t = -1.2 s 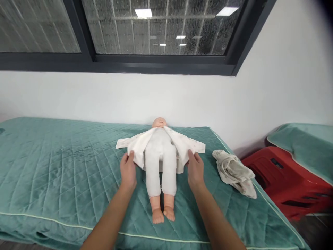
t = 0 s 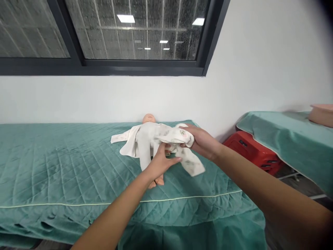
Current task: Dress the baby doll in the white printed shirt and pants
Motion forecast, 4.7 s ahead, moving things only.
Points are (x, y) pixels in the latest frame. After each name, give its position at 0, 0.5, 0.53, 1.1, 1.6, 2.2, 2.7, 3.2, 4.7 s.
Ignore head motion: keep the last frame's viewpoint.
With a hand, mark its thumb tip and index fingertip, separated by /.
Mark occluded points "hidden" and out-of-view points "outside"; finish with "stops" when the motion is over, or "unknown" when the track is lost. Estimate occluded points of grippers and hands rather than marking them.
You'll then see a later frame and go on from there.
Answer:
white printed baby pants: (178, 142) (155, 154) (156, 154) (154, 155) (162, 162) (150, 119) (138, 170) (149, 165) (149, 182)
right hand: (179, 129)/(177, 132) (172, 143)/(170, 140) (168, 145)/(165, 138) (155, 177)/(156, 170) (167, 160)/(163, 156) (172, 67)/(173, 82) (157, 86)/(162, 98) (153, 111)/(151, 118) (154, 159)/(148, 157)

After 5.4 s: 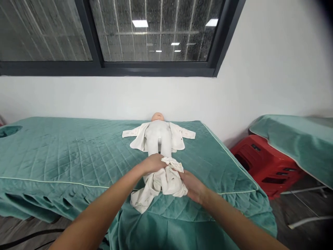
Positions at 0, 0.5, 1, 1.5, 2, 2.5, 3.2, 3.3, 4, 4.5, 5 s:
white printed baby pants: (161, 181) (161, 181) (160, 179) (161, 166) (161, 154) (157, 154) (156, 155) (155, 155) (155, 154) (159, 155) (159, 163)
baby doll: (159, 137) (159, 137) (159, 136) (159, 134) (160, 129) (158, 132) stops
left hand: (167, 164)/(168, 167) (168, 164)/(169, 166) (171, 162)/(172, 161) (171, 144)/(172, 146) (173, 131)/(170, 135) (162, 134)/(160, 136) (155, 135)/(155, 136) (156, 135)/(155, 136) (155, 134)/(159, 136) (161, 141)/(163, 140) (156, 145)/(161, 147)

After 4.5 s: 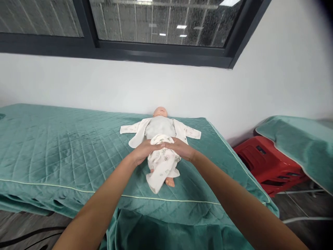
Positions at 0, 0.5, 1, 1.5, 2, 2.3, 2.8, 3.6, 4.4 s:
white printed baby pants: (163, 161) (162, 171) (167, 184) (159, 180) (159, 175) (159, 170) (155, 160) (154, 162) (155, 158)
left hand: (166, 145)/(168, 143) (160, 152)/(165, 152) (163, 191)/(163, 184) (145, 178)/(143, 179) (145, 161)/(146, 158) (146, 151)/(148, 147) (145, 140)/(148, 138) (149, 152)/(149, 141) (143, 140)/(143, 139)
right hand: (163, 144)/(158, 142) (160, 156)/(157, 152) (164, 164)/(161, 164) (156, 166)/(158, 164) (159, 157)/(161, 160) (159, 152)/(162, 156) (161, 145)/(161, 145) (158, 152)/(157, 148) (159, 142)/(158, 144)

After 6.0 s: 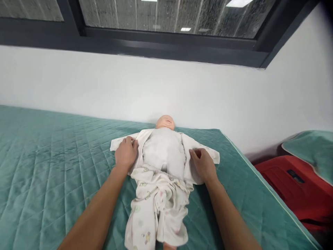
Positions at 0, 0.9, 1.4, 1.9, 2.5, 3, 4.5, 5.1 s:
white printed baby pants: (160, 203) (160, 203) (160, 203) (156, 204) (161, 193) (160, 196) stops
white printed baby shirt: (190, 154) (195, 158) (198, 152) stops
left hand: (136, 140)/(134, 141) (124, 146)/(118, 147) (149, 155)/(147, 157) (156, 164)/(153, 166) (147, 149)/(144, 151) (140, 170)/(141, 164) unknown
right hand: (191, 148)/(194, 151) (208, 150)/(206, 148) (178, 164)/(184, 164) (166, 176)/(170, 177) (187, 155)/(189, 158) (181, 168)/(183, 164) (182, 160)/(181, 161) (180, 161)/(182, 158)

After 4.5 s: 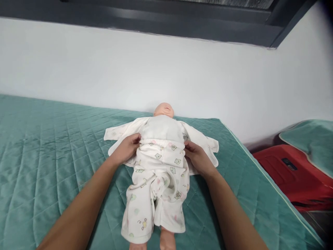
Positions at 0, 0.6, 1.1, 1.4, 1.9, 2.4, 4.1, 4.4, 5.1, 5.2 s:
white printed baby pants: (159, 183) (160, 184) (160, 184) (161, 177) (162, 177) (162, 177) (162, 175) (162, 174) (165, 175) (165, 175)
baby doll: (162, 140) (163, 137) stops
right hand: (181, 148)/(180, 149) (178, 149)/(181, 145) (177, 145)/(181, 148) (181, 128)/(183, 134) (182, 140)/(184, 142) (183, 145)/(183, 144) (180, 144)/(177, 142) unknown

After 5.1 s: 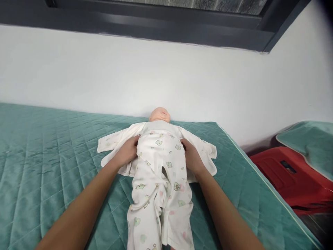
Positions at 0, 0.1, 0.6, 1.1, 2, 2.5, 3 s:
white printed baby pants: (161, 186) (161, 186) (160, 188) (160, 187) (160, 180) (160, 178) (160, 182)
left hand: (142, 147)/(149, 143) (141, 145)/(147, 142) (148, 135)/(149, 135) (150, 134)/(145, 136) (146, 130)/(145, 132) (144, 123)/(143, 124) (146, 130)/(153, 125)
right hand: (177, 147)/(175, 145) (178, 146)/(177, 144) (173, 138)/(174, 137) (170, 135)/(174, 140) (171, 133)/(174, 137) (171, 124)/(174, 131) (171, 130)/(165, 125)

